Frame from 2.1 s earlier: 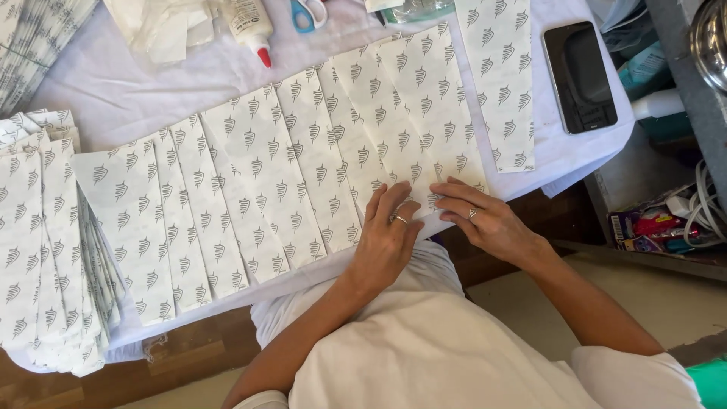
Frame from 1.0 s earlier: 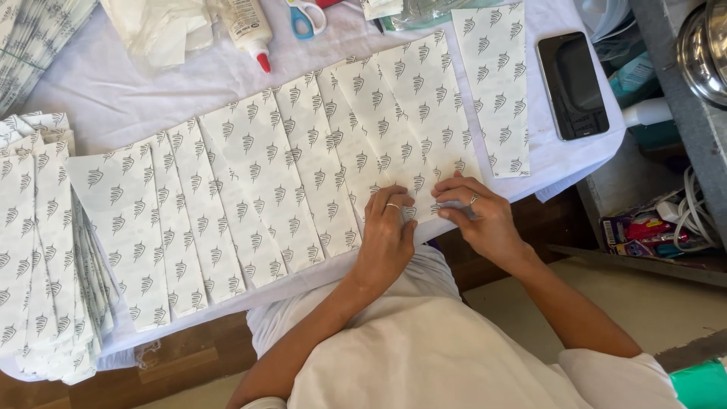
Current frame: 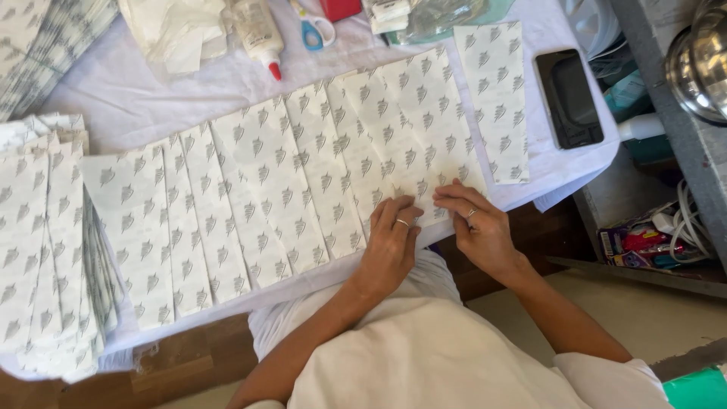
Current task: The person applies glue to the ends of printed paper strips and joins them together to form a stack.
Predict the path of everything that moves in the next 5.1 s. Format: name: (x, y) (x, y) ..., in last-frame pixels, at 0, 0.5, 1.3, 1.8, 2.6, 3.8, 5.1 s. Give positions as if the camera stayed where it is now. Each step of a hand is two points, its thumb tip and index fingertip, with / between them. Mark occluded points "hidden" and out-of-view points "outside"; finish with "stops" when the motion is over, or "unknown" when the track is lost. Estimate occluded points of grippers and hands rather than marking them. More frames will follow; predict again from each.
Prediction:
left hand: (413, 226)/(420, 214) (378, 250)/(374, 237) (378, 243)/(374, 246) (370, 249)/(370, 239) (329, 265)/(324, 250) (336, 258)/(333, 263) (297, 282)/(293, 271)
right hand: (449, 205)/(433, 201) (398, 241)/(388, 231) (395, 234)/(401, 234) (394, 228)/(392, 220) (350, 258)/(339, 247) (343, 252)/(343, 244) (313, 272)/(306, 266)

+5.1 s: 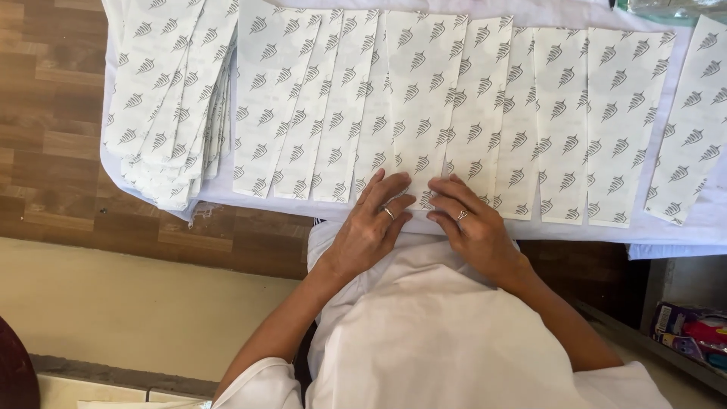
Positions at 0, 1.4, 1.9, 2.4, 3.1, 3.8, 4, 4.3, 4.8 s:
left hand: (409, 212)/(412, 200) (408, 202)/(405, 200) (421, 200)/(409, 194) (367, 207)/(365, 192) (357, 206)/(357, 205) (355, 201)/(354, 194) (345, 201)/(352, 192) (361, 200)/(354, 188) (338, 207)/(347, 199)
right hand: (429, 210)/(427, 200) (420, 200)/(431, 192) (433, 200)/(434, 195) (431, 199)/(426, 194) (386, 206)/(391, 206) (376, 200)/(383, 195) (384, 198)/(386, 194) stops

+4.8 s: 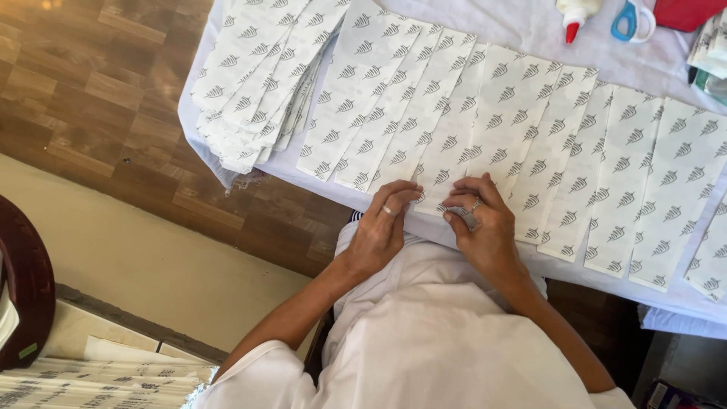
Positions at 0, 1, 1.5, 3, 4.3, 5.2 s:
left hand: (408, 203)/(422, 197) (376, 194)/(375, 194) (378, 191)/(370, 184) (385, 187)/(394, 177) (351, 187)/(351, 186) (348, 183)/(347, 176)
right hand: (444, 210)/(449, 206) (399, 202)/(403, 202) (390, 194)/(400, 188) (408, 193)/(404, 186) (370, 195)/(375, 194) (376, 191)/(377, 181)

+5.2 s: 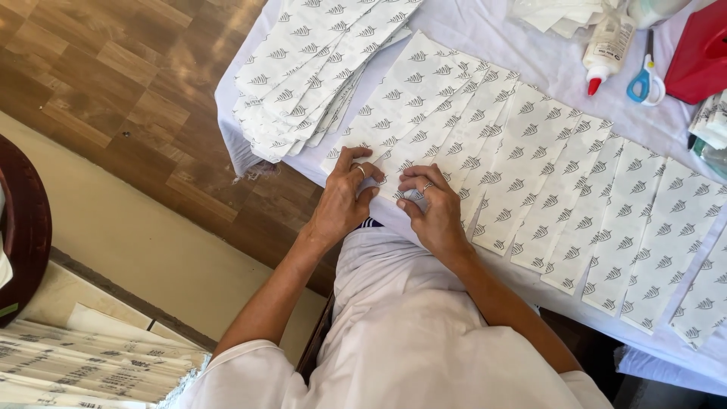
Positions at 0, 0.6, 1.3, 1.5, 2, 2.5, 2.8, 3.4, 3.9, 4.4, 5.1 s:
left hand: (374, 188)/(376, 181) (377, 183)/(379, 180) (376, 192)/(363, 164) (385, 198)/(373, 162) (339, 183)/(348, 164) (341, 174)/(341, 173) (345, 170)/(340, 170) (341, 169)/(337, 158) (346, 165)/(339, 153) (339, 161)/(340, 156) (394, 148)/(391, 133)
right hand: (399, 200)/(402, 191) (397, 201)/(402, 188) (401, 201)/(392, 187) (412, 200)/(399, 180) (354, 191)/(361, 180) (360, 186)/(364, 185) (364, 180)/(368, 185) (361, 180)/(366, 174) (369, 182)/(373, 175) (373, 182)/(375, 174) (646, 251)/(646, 275)

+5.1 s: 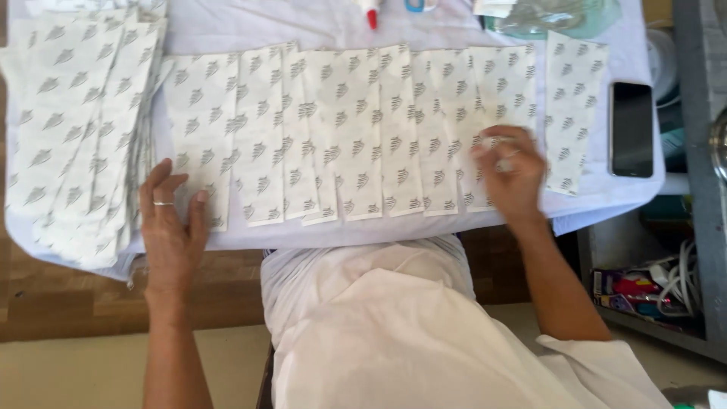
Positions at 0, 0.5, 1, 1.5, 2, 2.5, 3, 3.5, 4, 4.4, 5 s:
left hand: (200, 191)/(185, 179) (239, 177)/(196, 132) (276, 153)/(232, 129) (336, 146)/(301, 130) (312, 172)/(279, 135) (307, 226)/(310, 225) (265, 225)/(275, 221) (252, 230)/(253, 226) (208, 245)/(251, 225) (344, 171)/(320, 140) (362, 163)/(337, 132)
right hand: (474, 148)/(487, 168) (510, 164)/(527, 126) (458, 155)/(489, 121) (393, 158)/(419, 117) (433, 159)/(448, 124) (460, 217)/(465, 205) (513, 204)/(511, 209) (518, 211)/(523, 203) (538, 203)/(530, 205) (394, 155)/(413, 131) (382, 138)/(414, 110)

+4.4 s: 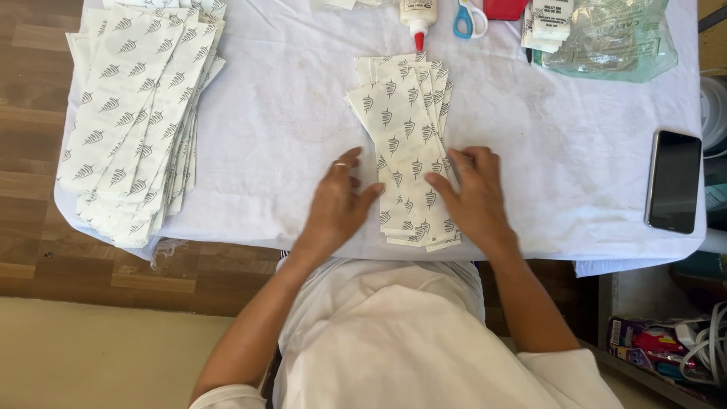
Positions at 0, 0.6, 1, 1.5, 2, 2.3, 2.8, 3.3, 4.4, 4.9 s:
batch of leaf-printed white paper strips: (409, 152) (411, 153) (402, 139) (368, 143) (369, 149) (390, 152) (443, 165) (457, 158) (451, 157) (455, 166)
left hand: (376, 185)/(356, 152) (396, 180)/(374, 147) (389, 166)/(350, 142) (379, 165)/(350, 123) (368, 160)/(333, 121) (403, 170)/(366, 118) (366, 162)/(337, 108) (393, 163)/(372, 100) (406, 166)/(384, 110) (410, 174)/(390, 127)
right hand: (428, 176)/(450, 155) (418, 157)/(452, 133) (432, 169)/(428, 126) (438, 170)/(423, 158) (447, 192)/(489, 144) (441, 182)/(467, 159) (505, 175)/(516, 172) (538, 183)/(539, 175) (574, 185)/(566, 177) (556, 185)/(562, 185)

